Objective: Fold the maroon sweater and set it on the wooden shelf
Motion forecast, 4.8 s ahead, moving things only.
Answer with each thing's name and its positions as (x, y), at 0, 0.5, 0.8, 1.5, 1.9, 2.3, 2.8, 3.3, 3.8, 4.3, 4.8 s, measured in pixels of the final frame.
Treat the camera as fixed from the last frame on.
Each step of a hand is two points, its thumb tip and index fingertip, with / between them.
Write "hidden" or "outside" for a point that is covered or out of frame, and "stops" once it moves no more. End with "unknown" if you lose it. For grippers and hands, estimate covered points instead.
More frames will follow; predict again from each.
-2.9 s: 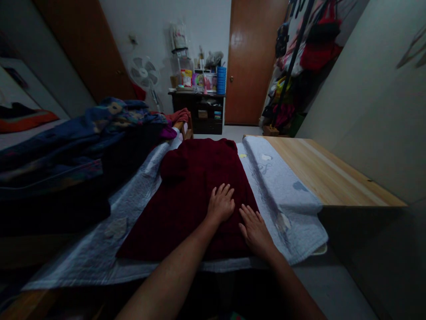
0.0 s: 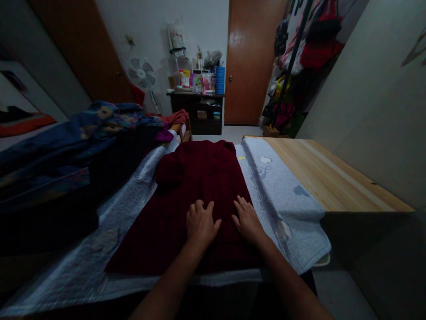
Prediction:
left hand: (218, 219)/(214, 201) (230, 227)/(232, 212) (236, 227)/(238, 210) (214, 212)/(203, 199) (222, 208)/(222, 205) (222, 210)/(216, 200) (220, 211)/(217, 193) (218, 211)/(214, 195) (218, 209)/(218, 195) (241, 204)/(242, 192) (239, 203)/(239, 191)
right hand: (234, 216)/(233, 202) (239, 205)/(241, 196) (240, 205)/(241, 195) (238, 203)/(239, 199) (244, 201)/(244, 192) (242, 208)/(241, 200) (237, 212)/(237, 198) (240, 207)/(238, 197) (243, 209)/(241, 200) (249, 204)/(244, 200) (239, 191)/(239, 185)

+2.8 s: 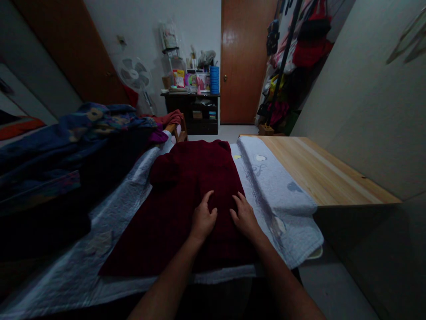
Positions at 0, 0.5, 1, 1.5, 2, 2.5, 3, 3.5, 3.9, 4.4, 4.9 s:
left hand: (215, 209)/(212, 192) (213, 210)/(209, 194) (213, 208)/(214, 194) (237, 202)/(237, 191) (234, 201)/(235, 190) (234, 201)/(236, 190) (234, 202)/(236, 190) (235, 216)/(234, 202) (232, 217)/(222, 197) (232, 217)/(224, 199) (230, 216)/(227, 199)
right hand: (233, 210)/(232, 197) (235, 205)/(233, 195) (238, 207)/(236, 199) (244, 202)/(239, 198) (235, 190)/(234, 183) (237, 206)/(238, 194) (238, 230)/(242, 210) (244, 225)/(242, 215) (230, 192)/(230, 183) (225, 178)/(228, 171) (224, 170)/(228, 164)

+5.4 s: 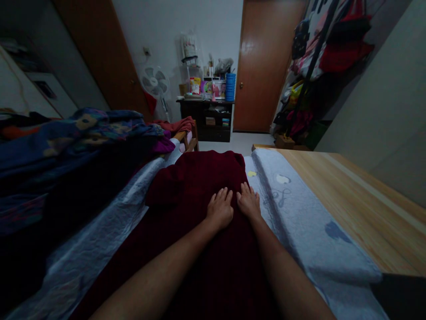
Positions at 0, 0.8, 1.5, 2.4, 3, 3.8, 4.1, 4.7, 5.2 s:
maroon sweater: (196, 236) (196, 224) (197, 213) (198, 207) stops
left hand: (231, 207)/(232, 192) (231, 188)/(227, 177) (230, 189)/(225, 177) (231, 190)/(228, 178) (236, 192)/(241, 185) (243, 197)/(240, 183) (243, 197)/(239, 183) (240, 194)/(231, 180) (239, 194)/(231, 180)
right hand: (238, 194)/(242, 184) (238, 190)/(242, 181) (226, 172)/(230, 165) (243, 156)/(242, 155) (235, 161)/(235, 157) (239, 158)/(238, 157) (237, 162)/(236, 159) (230, 163)/(231, 161) (230, 167)/(231, 165)

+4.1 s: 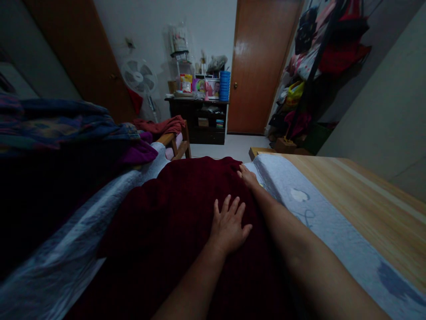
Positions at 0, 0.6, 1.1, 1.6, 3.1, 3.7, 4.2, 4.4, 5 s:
left hand: (253, 225)/(246, 204) (247, 220)/(233, 198) stops
right hand: (238, 172)/(236, 167) (231, 174)/(231, 172) (230, 180)/(232, 177) (238, 174)/(236, 174) (252, 168)/(252, 174) (231, 172)/(232, 163) (237, 167)/(239, 157) (225, 174)/(229, 163) (227, 173)/(234, 163)

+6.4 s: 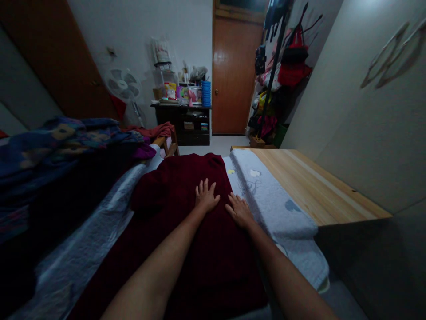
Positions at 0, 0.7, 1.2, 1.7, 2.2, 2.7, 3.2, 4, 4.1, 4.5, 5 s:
maroon sweater: (184, 229) (181, 236) stops
left hand: (218, 196)/(214, 183) (228, 249)/(223, 226) (228, 267)/(222, 235) (213, 258)/(214, 232) (214, 265)/(213, 239) (212, 272)/(208, 244) (196, 270)/(202, 244) (186, 233)/(184, 224) stops
right hand: (225, 206)/(228, 196) (231, 243)/(234, 221) (238, 275)/(239, 241) (221, 250)/(217, 231) (222, 264)/(220, 241) (200, 215)/(199, 201) stops

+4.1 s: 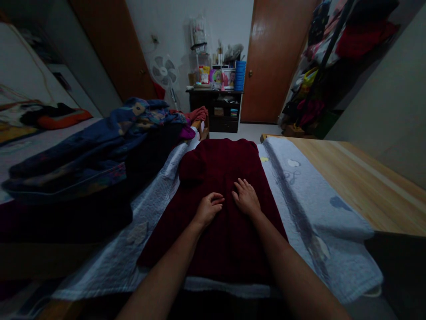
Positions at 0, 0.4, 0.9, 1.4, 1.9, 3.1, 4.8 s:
maroon sweater: (218, 207) (218, 207) (218, 207) (218, 209) (217, 210) (216, 212) (224, 215)
left hand: (222, 208)/(221, 198) (221, 208)/(220, 197) (223, 208)/(222, 198) (204, 188)/(201, 177) (195, 171)/(181, 169) (230, 195)/(238, 183) (191, 216)/(192, 201)

